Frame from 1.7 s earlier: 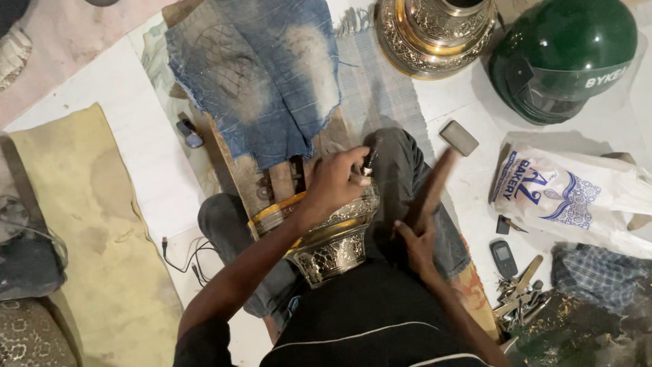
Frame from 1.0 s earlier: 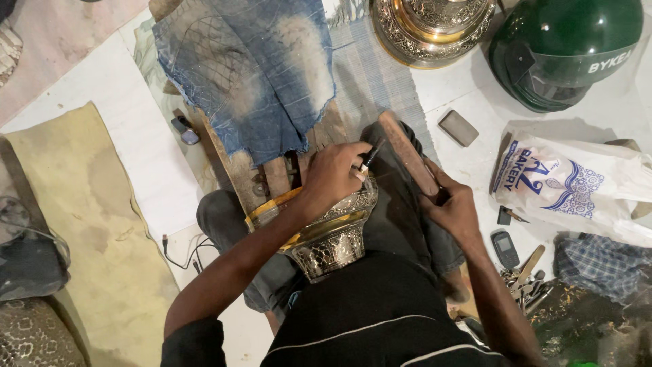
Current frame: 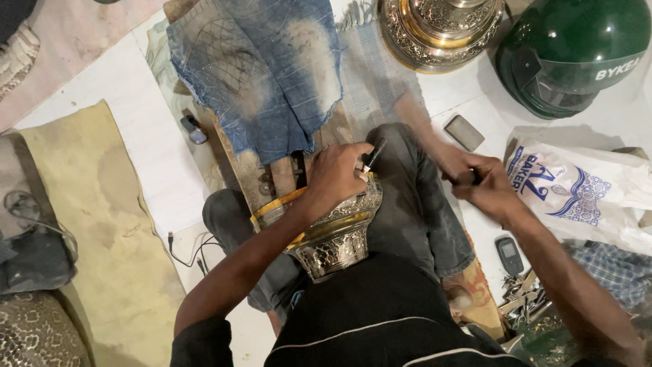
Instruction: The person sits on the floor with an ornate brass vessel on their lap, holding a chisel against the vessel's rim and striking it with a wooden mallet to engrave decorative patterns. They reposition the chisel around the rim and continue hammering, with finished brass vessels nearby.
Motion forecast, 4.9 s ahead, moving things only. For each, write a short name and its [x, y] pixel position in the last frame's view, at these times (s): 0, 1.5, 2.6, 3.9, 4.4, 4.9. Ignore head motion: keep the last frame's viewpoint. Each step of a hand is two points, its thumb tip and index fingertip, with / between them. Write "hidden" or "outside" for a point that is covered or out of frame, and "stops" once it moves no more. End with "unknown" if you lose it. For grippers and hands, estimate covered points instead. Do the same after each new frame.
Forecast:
wooden stick mallet: [436, 145] [421, 156] [427, 153] [432, 152] [415, 149] [415, 150]
dark metal chisel: [372, 158] [364, 159] [360, 157] [354, 157] [351, 159] [347, 162]
left hand: [360, 177]/[370, 146] [350, 177]/[361, 149] [350, 182]/[358, 150] [337, 188]/[349, 154] [332, 187]/[346, 152] [327, 191]/[341, 157]
right hand: [454, 191]/[442, 160] [450, 199]/[426, 154] [450, 196]/[433, 152] [439, 190]/[434, 142] [436, 191]/[420, 145] [438, 190]/[421, 147]

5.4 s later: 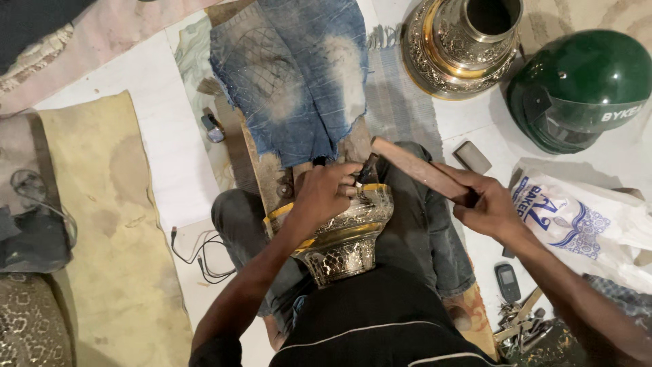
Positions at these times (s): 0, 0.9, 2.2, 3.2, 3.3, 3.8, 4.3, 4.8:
wooden stick mallet: [428, 175] [421, 168] [412, 163] [406, 162] [408, 164] [399, 168] [394, 168] [393, 156]
dark metal chisel: [366, 171] [361, 173] [347, 170] [338, 171] [340, 171] [335, 173] [330, 172] [327, 174]
left hand: [343, 198]/[360, 166] [335, 199]/[353, 166] [328, 200]/[339, 163] [321, 197]/[332, 168] [320, 196]/[332, 167] [316, 199]/[328, 169] [313, 198]/[323, 168] [306, 200]/[320, 170]
right hand: [452, 211]/[434, 170] [452, 204]/[433, 163] [446, 200]/[426, 160] [438, 204]/[421, 168] [438, 205]/[417, 160] [433, 201]/[408, 159] [435, 198]/[408, 160] [418, 197]/[400, 148]

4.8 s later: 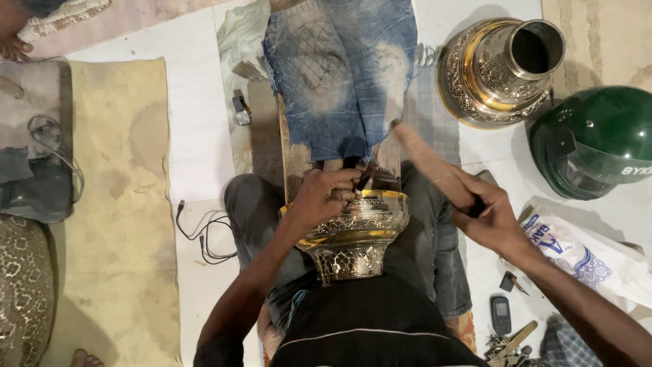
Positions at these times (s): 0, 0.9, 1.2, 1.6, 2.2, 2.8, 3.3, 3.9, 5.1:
wooden stick mallet: [439, 171] [432, 167] [433, 165] [426, 163] [410, 178] [412, 172] [410, 167] [394, 168] [386, 169]
dark metal chisel: [365, 177] [353, 175] [351, 176] [350, 175] [349, 178] [345, 177] [339, 180] [338, 179] [325, 182]
left hand: [339, 200]/[358, 173] [332, 204]/[346, 172] [330, 202]/[344, 172] [328, 204]/[344, 173] [326, 198]/[343, 173] [320, 200]/[338, 175] [319, 200]/[334, 176] [309, 206]/[330, 175] [314, 199]/[322, 178]
right hand: [457, 216]/[448, 165] [453, 213]/[440, 172] [442, 208]/[435, 162] [442, 210]/[432, 166] [444, 217]/[425, 172] [434, 212]/[421, 167] [427, 203]/[418, 170] [419, 212]/[403, 161] [426, 201]/[398, 155]

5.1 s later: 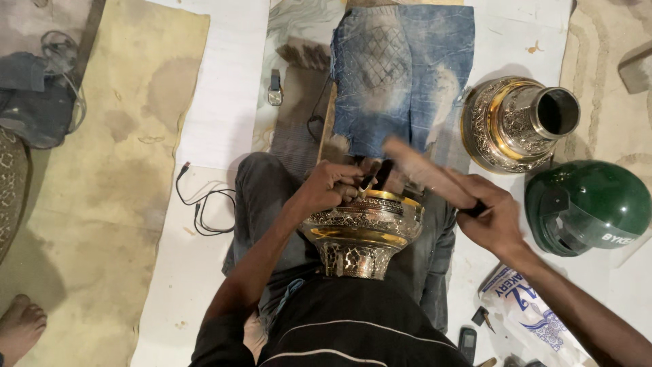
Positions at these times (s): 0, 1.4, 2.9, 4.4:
wooden stick mallet: [434, 178] [421, 166] [402, 167] [404, 170]
dark metal chisel: [369, 177] [355, 176] [346, 178] [345, 178]
left hand: [353, 190]/[367, 173] [333, 192]/[355, 178] [330, 190]/[348, 181] [329, 191]/[337, 173]
right hand: [465, 216]/[451, 168] [453, 208]/[438, 160] [441, 198]/[416, 162] [408, 192]/[412, 196]

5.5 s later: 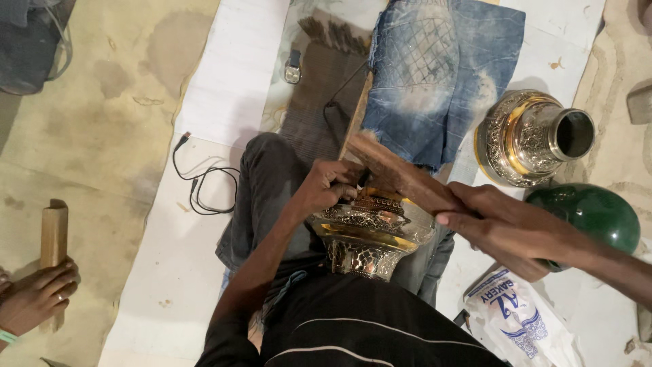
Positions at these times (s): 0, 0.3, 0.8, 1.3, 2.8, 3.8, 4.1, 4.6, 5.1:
wooden stick mallet: [436, 200] [440, 178] [437, 182] [429, 176] [405, 162] [400, 176] [392, 162] [389, 166] [391, 173]
dark metal chisel: [363, 179] [361, 176] [356, 175] [353, 174] [342, 171] [335, 174] [334, 171] [333, 172] [326, 173]
left hand: [352, 190]/[363, 169] [350, 189]/[361, 167] [348, 187]/[357, 170] [346, 187]/[356, 174] [335, 183]/[347, 168] [331, 183]/[340, 166] [326, 184]/[337, 168] [326, 186]/[336, 168] [323, 183]/[331, 168]
right hand: [437, 207]/[440, 203] [445, 202]/[442, 207] [434, 204]/[433, 204] [424, 196]/[427, 199] [400, 181]/[412, 185] [385, 174]/[399, 180] [384, 174]/[400, 175] [385, 180]/[404, 182] [381, 174]/[399, 179]

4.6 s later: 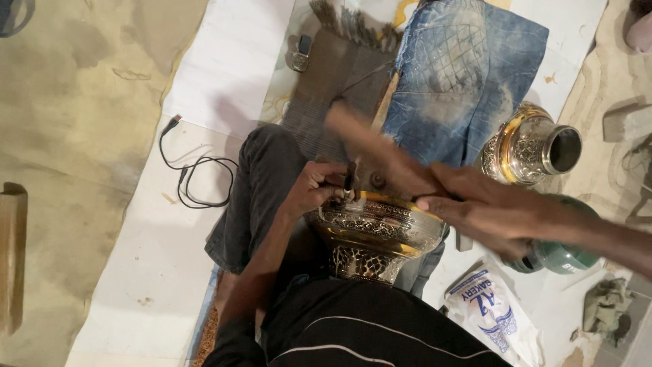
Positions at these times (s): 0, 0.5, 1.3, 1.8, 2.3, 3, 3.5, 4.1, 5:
wooden stick mallet: [423, 183] [425, 191] [418, 180] [417, 174] [413, 229] [463, 256] [472, 257] [487, 251] [496, 241]
dark metal chisel: [349, 178] [343, 179] [338, 178] [335, 179] [313, 169] [479, 203] [491, 224] [483, 226] [483, 221]
left hand: [340, 192]/[354, 175] [338, 189]/[350, 175] [334, 190]/[343, 180] [334, 190]/[342, 176] [321, 187]/[317, 168] [468, 226]/[475, 203] [472, 234]/[485, 219] [464, 235]/[482, 223] [467, 231]/[479, 219]
right hand: [423, 201]/[433, 199] [420, 194]/[429, 197] [421, 199]/[425, 193] [411, 196]/[422, 194] [407, 267]/[414, 257] [445, 272]/[447, 269] [457, 276]/[478, 259] [476, 284]/[491, 254] [492, 277]/[505, 244]

